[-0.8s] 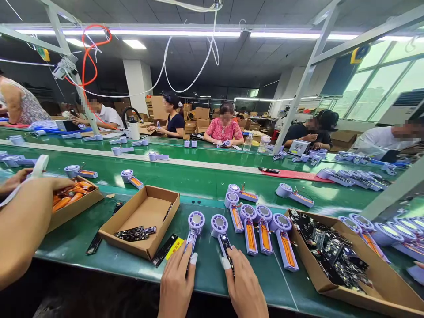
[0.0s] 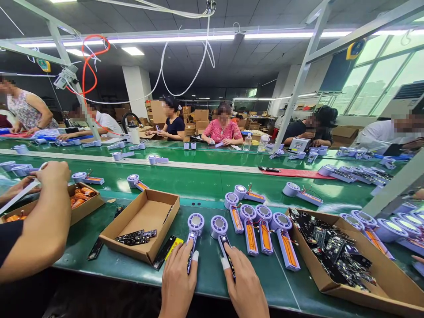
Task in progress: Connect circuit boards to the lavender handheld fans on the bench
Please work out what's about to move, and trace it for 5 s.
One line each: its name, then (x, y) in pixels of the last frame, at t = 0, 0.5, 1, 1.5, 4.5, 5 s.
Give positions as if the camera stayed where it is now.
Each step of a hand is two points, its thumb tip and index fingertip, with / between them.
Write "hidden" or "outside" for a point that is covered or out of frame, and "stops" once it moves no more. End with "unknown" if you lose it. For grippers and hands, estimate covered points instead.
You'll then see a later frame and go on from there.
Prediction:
lavender handheld fan with circuit board: (222, 237) (220, 237) (220, 238) (215, 234) (232, 168) (232, 168)
lavender handheld fan with circuit board: (193, 234) (192, 235) (193, 236) (195, 233) (224, 168) (224, 168)
lavender handheld fan with orange battery: (300, 193) (300, 193) (300, 193) (300, 193) (223, 232) (215, 232)
left hand: (191, 256)/(192, 241) (192, 256)/(192, 241) (192, 256)/(192, 240) (195, 258)/(196, 239) (210, 214)/(208, 208) (154, 237)/(152, 236)
right hand: (228, 265)/(223, 245) (229, 264)/(224, 244) (229, 265)/(223, 245) (212, 260)/(213, 246) unknown

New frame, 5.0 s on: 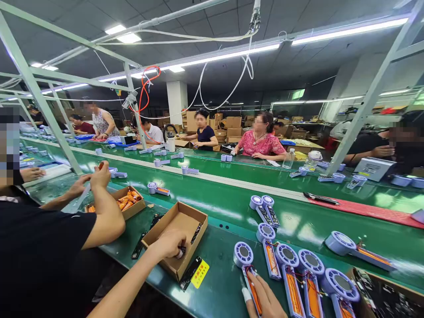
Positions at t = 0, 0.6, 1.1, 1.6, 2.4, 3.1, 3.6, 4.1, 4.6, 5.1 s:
lavender handheld fan with orange battery: (248, 271) (247, 275) (246, 274) (246, 292) (243, 289) (243, 288) (242, 288) (242, 290) stops
narrow black circuit board: (182, 247) (185, 237) (231, 273) (223, 279) (222, 283) (222, 284) (219, 282) (220, 288) (227, 287) (227, 286)
left hand: (183, 248)/(182, 246) (189, 237)/(188, 231) (242, 271)/(242, 276) (241, 275)/(236, 289) (236, 277)/(234, 294) (234, 282)/(232, 291) (234, 280)/(230, 296) (229, 286)/(229, 288) (225, 296)/(233, 306) (226, 291)/(228, 307)
right hand: (249, 294)/(247, 276) (251, 297)/(249, 284) (253, 284)/(246, 279) (263, 293)/(258, 277) (248, 298)/(235, 287) (248, 299)/(236, 292) (246, 297)/(232, 288) (244, 294)/(235, 291) (243, 295)/(234, 294) (243, 291)/(229, 283)

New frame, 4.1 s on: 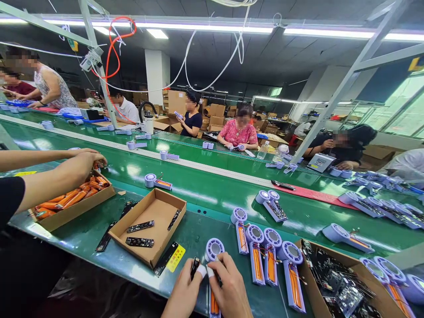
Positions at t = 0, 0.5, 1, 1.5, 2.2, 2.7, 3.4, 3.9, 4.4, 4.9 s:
lavender handheld fan with orange battery: (215, 268) (214, 270) (213, 271) (213, 271) (213, 270) (210, 272) stops
narrow black circuit board: (195, 269) (201, 267) (201, 266) (201, 267) (201, 269) (194, 268) (195, 267) (194, 269) (193, 273) (192, 279)
left hand: (203, 266)/(203, 267) (199, 275)/(205, 282) (200, 271)/(201, 284) (200, 270)/(200, 283) (199, 274)/(200, 285) (193, 274)/(198, 262) (195, 268)/(201, 270) (200, 262)/(198, 278) (195, 274)/(200, 261) (198, 277)/(205, 270)
right hand: (216, 271)/(208, 270) (215, 272)/(207, 272) (215, 269)/(204, 263) (213, 270)/(204, 270) (213, 272)/(207, 263) (220, 266)/(216, 267) (206, 268)/(205, 250) (206, 280)/(198, 267) (211, 269)/(203, 269) (210, 271)/(203, 273)

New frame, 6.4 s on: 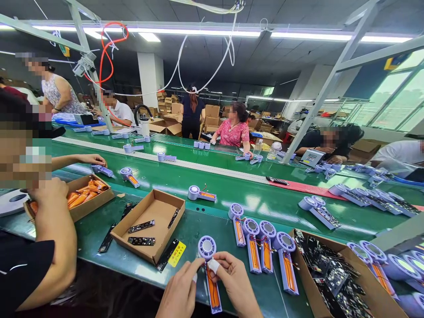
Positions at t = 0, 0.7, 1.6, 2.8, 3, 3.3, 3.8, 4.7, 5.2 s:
lavender handheld fan with orange battery: (210, 268) (210, 267) (209, 265) (215, 271) (215, 271) (215, 270) (219, 278) (218, 277) (213, 276)
narrow black circuit board: (195, 272) (192, 278) (188, 270) (237, 286) (233, 289) (216, 287) (210, 273) (207, 288) (206, 278)
left hand: (193, 279)/(206, 260) (198, 276)/(203, 268) (198, 268)/(204, 264) (207, 266)/(209, 270) (210, 267)/(212, 280) (215, 277)/(218, 279) (108, 299)/(123, 299) (109, 276)/(121, 273) (110, 272)/(126, 272)
right hand: (209, 259)/(208, 260) (210, 266)/(203, 268) (206, 262)/(198, 261) (229, 257)/(222, 255) (226, 263)/(222, 253) (220, 290)/(215, 258) (227, 273)/(218, 259) (217, 276)/(209, 273) (217, 275)/(211, 269)

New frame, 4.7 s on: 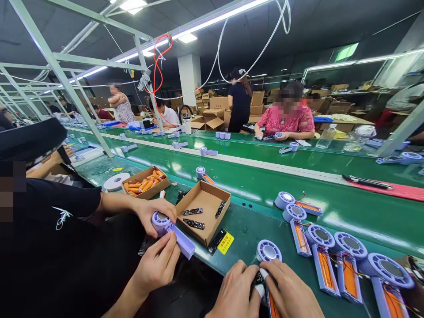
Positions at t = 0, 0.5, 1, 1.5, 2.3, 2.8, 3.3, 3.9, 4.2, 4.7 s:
lavender handheld fan with orange battery: (271, 273) (266, 270) (263, 274) (263, 276) (263, 273) (263, 272) (267, 269) (274, 272) (272, 270) (269, 262)
narrow black circuit board: (258, 279) (257, 269) (249, 272) (245, 272) (241, 268) (237, 268) (249, 258) (256, 258) stops
left hand: (173, 241)/(181, 241) (174, 238)/(184, 242) (205, 258)/(210, 253) (248, 273)/(248, 266) (244, 270)/(246, 264) (245, 271)/(247, 266) (248, 262)/(257, 262) (251, 263)/(260, 267) (258, 265)/(264, 266) (248, 259)/(257, 261)
right hand: (269, 272)/(259, 267) (270, 271)/(262, 263) (269, 280)/(255, 266) (265, 275)/(253, 270) (263, 272)/(253, 262) (261, 272)/(251, 262) (266, 272)/(253, 257) (271, 270)/(257, 257) (270, 267)/(256, 260) (265, 265)/(257, 262)

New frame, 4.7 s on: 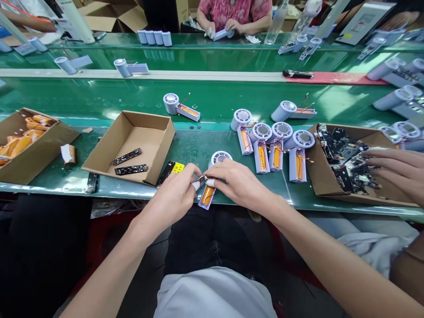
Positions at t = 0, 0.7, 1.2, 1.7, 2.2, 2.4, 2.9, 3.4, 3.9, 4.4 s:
lavender handheld fan with orange battery: (213, 178) (216, 179) (214, 179) (212, 182) (214, 184) (218, 183) (223, 186) (222, 185) (221, 184) (217, 185)
narrow black circuit board: (201, 180) (203, 181) (203, 180) (200, 183) (211, 188) (223, 208) (242, 198) (247, 191) (210, 179) (202, 188)
left hand: (194, 184)/(203, 182) (201, 183)/(207, 186) (203, 183)/(205, 182) (201, 183)/(206, 183) (212, 187)/(216, 186) (206, 180)/(216, 180) (223, 191)/(225, 187) (209, 180)/(216, 187) (214, 171)/(217, 175) (201, 180)/(203, 180)
right hand: (210, 181)/(204, 181) (212, 181)/(206, 183) (211, 181)/(205, 185) (217, 182)/(210, 176) (221, 185)/(222, 188) (216, 194)/(227, 192) (230, 180)/(230, 180) (238, 173)/(233, 177) (217, 182)/(205, 187) (223, 190)/(218, 188)

